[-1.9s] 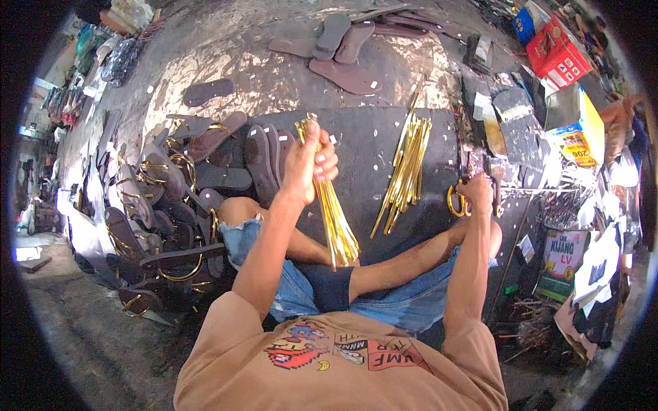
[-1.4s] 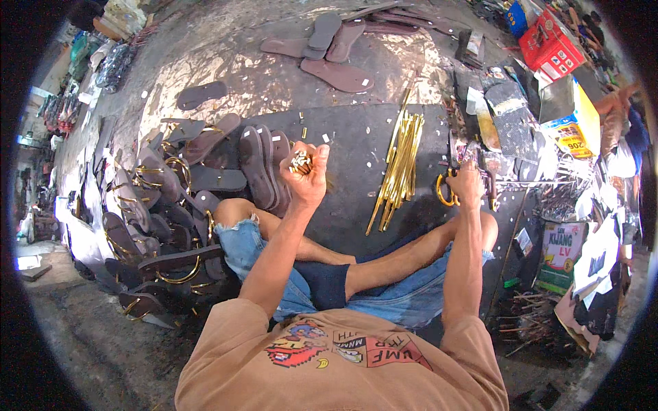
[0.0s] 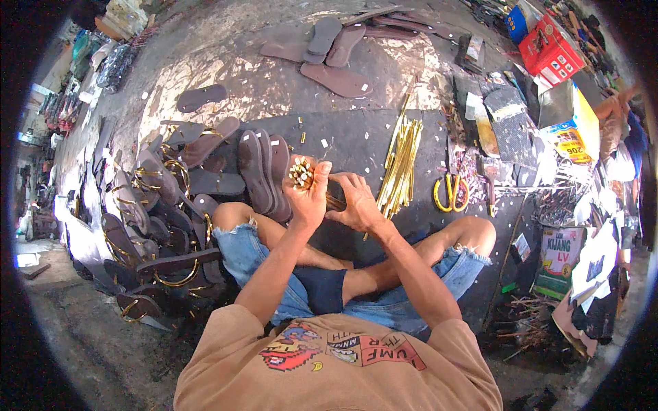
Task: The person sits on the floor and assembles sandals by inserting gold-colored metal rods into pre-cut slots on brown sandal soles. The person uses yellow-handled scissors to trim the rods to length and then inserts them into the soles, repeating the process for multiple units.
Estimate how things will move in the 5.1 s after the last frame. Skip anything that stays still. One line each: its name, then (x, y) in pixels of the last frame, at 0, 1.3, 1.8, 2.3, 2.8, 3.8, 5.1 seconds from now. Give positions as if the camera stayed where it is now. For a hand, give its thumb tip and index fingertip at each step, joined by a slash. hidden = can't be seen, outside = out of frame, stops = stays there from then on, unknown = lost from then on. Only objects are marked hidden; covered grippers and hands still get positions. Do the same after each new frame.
bundle of gold strips: (308, 182) (315, 199) (308, 192) (318, 193) (320, 197) (319, 206) (320, 206)
yellow-handled scissors: (450, 185) (448, 181) (402, 212) (384, 207) (386, 205) (387, 203) (390, 198)
left hand: (327, 167)/(320, 172) (322, 155)/(340, 163) (338, 161)/(342, 169) (354, 173)/(352, 181) (354, 170)/(356, 182) (352, 176)/(355, 192) (355, 176)/(351, 200)
right hand: (328, 211)/(331, 179) (447, 180)/(457, 185) (387, 204)/(389, 211) (361, 201)/(382, 200) (365, 199)/(387, 204) stops

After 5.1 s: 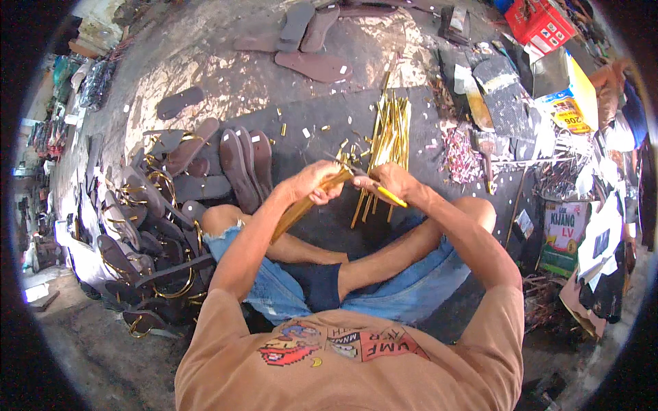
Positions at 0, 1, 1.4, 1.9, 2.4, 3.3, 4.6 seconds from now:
bundle of gold strips: (307, 199) (297, 199) (287, 202) (274, 198) (265, 190) (290, 193) (351, 167)
yellow-handled scissors: (377, 186) (439, 168) (461, 161) stops
loose pile of gold strips: (390, 142) (390, 142) (415, 130) (440, 143) stops
small gold offcuts: (355, 147) (355, 147) (355, 147) (365, 135) hidden hidden hidden
brown sandal sole: (235, 170) (235, 170) (235, 170) (235, 170) (235, 170) (235, 170) (290, 171)
left hand: (341, 165)/(339, 190) (298, 155)/(286, 150) (290, 157)/(271, 145) (281, 159)/(265, 152) (271, 160)/(254, 157) (315, 157)/(283, 136) (312, 185)/(286, 158)
right hand: (356, 185)/(382, 187) (425, 146)/(429, 138) (408, 167)/(407, 159) (335, 149)/(331, 125) (290, 148)/(279, 129) (383, 127)/(400, 108) (373, 151)/(379, 147)

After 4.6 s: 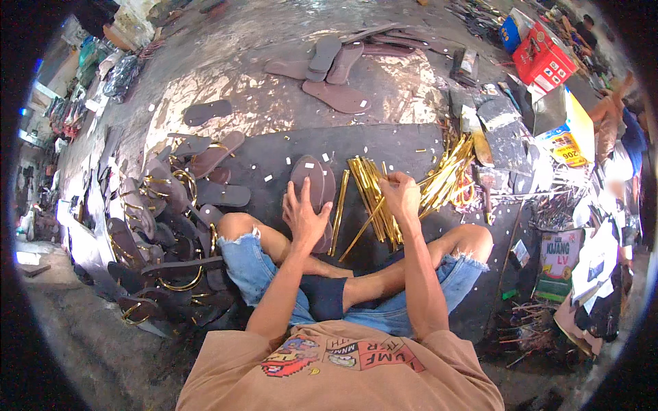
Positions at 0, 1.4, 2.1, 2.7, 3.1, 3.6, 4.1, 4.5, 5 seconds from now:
brown sandal sole: (307, 190) (313, 200) (321, 186) (333, 203) (342, 195) (345, 199) (353, 196) (336, 181) (327, 161)
pair of gold straps: (385, 175) (411, 214) (356, 199) (405, 224) (377, 208) (342, 188) (340, 183) (366, 167) (360, 137)
left hand: (325, 206)/(305, 178) (318, 184)/(301, 169) (325, 199)/(319, 186) (326, 211)/(329, 184) (334, 209)/(333, 181) (338, 214)/(340, 184) (343, 214)/(347, 179) (323, 224)/(321, 183) (332, 197)/(331, 183)
right hand: (384, 179)/(389, 176) (342, 199)/(347, 190) (342, 197)/(345, 193) (338, 205)/(345, 194) (347, 201)/(348, 191) (352, 209)/(353, 198) (358, 203)/(355, 198) (381, 183)/(380, 168) (362, 191)/(364, 181)

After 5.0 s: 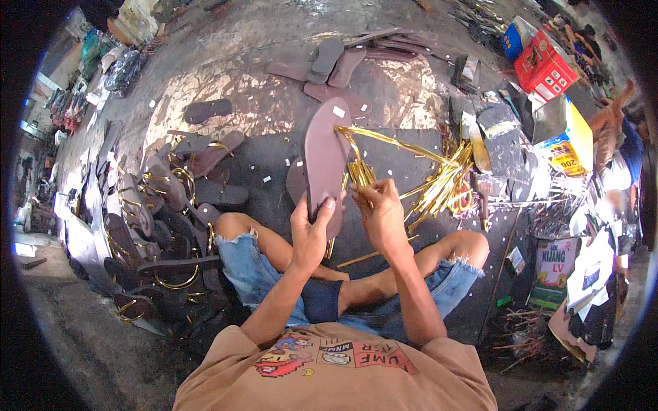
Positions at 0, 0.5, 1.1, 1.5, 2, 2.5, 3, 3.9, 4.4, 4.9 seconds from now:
brown sandal sole: (326, 164) (322, 161) (342, 171) (333, 181) (313, 175) (315, 187) (315, 190) (165, 181) hidden hidden
pair of gold straps: (360, 142) (355, 141) (351, 168) (359, 177) (338, 201) (341, 194) (329, 193) (171, 179) hidden hidden
pair of gold straps: hidden hidden hidden hidden hidden hidden hidden hidden (391, 169) (359, 189)
left hand: (330, 201)/(330, 187) (325, 200)/(324, 184) (325, 202)/(338, 189) (316, 220)/(308, 185) (324, 185)/(316, 169) (328, 196)/(322, 180) (272, 197)/(274, 188) (148, 196)/(157, 189) (343, 188)/(346, 178) (348, 194)/(348, 182)
right hand: (360, 195)/(362, 186) (350, 198)/(353, 189) (361, 203)/(348, 201) (394, 186)/(400, 173) (357, 187)/(361, 181) (351, 189)/(353, 180) (354, 186)/(381, 162) (381, 185)/(385, 185) (394, 175)/(394, 171) (375, 200)/(373, 192)

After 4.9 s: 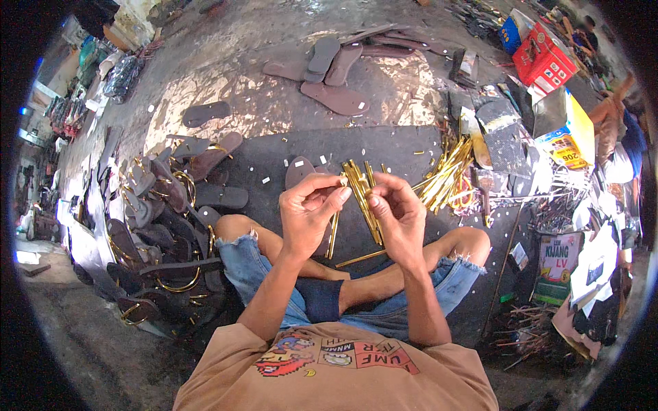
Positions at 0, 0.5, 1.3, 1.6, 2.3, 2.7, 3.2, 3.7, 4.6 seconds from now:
brown sandal sole: (299, 173) (299, 173) (324, 192) (327, 203) (333, 213) (331, 209) (339, 212) (335, 200) (317, 170)
pair of gold straps: (356, 187) (359, 199) (359, 207) (409, 223) (401, 225) (371, 214) (335, 202) (344, 173) (347, 146)
left hand: (344, 192)/(344, 180) (334, 195)/(336, 188) (329, 210)/(325, 194) (327, 218)/(325, 199) (328, 228)/(329, 199) (328, 223)/(329, 196) (333, 223)/(335, 196) (321, 238)/(311, 188) (321, 207)/(327, 197)
right hand: (373, 198)/(370, 190) (346, 207)/(346, 192) (344, 205)/(348, 196) (340, 208)/(348, 198) (344, 219)/(346, 215) (341, 212)/(345, 209) (349, 218)/(349, 209) (363, 193)/(361, 187) (349, 201)/(351, 195)

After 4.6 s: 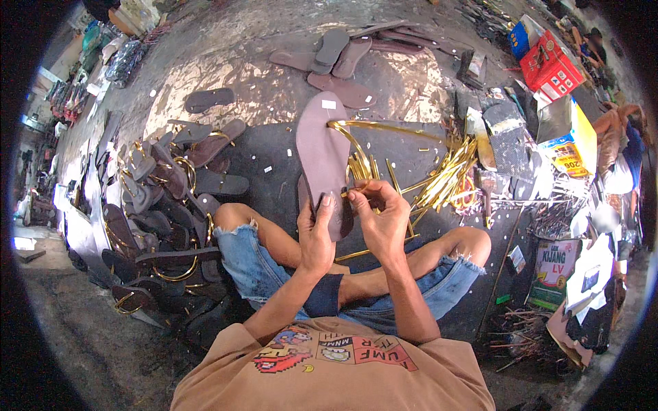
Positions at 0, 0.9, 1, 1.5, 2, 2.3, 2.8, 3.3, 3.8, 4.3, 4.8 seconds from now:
brown sandal sole: (324, 159) (330, 167) (336, 179) (328, 171) (312, 173) (317, 188) (311, 192) (118, 174) hidden hidden hidden
pair of gold straps: (355, 137) (364, 150) (347, 155) (353, 176) (335, 199) (339, 196) (325, 191) (116, 170) hidden hidden hidden
pair of gold straps: hidden hidden hidden hidden hidden hidden hidden hidden (372, 163) (356, 183) (342, 182)
left hand: (326, 197)/(332, 188) (329, 204)/(328, 192) (324, 204)/(332, 189) (297, 199)/(285, 173) (319, 185)/(308, 169) (326, 196)/(316, 178) (279, 203)/(268, 192) (139, 195)/(144, 187) (291, 186)/(291, 171) (341, 189)/(339, 176) (338, 190)/(343, 175)
right hand: (354, 193)/(357, 187) (354, 196)/(352, 195) (363, 206)/(352, 202) (380, 193)/(380, 185) (350, 188)/(354, 179) (347, 186)/(348, 175) (353, 189)/(375, 164) (366, 178)/(376, 174) (371, 176)/(376, 171) (369, 193)/(369, 182) (346, 203)/(347, 187)

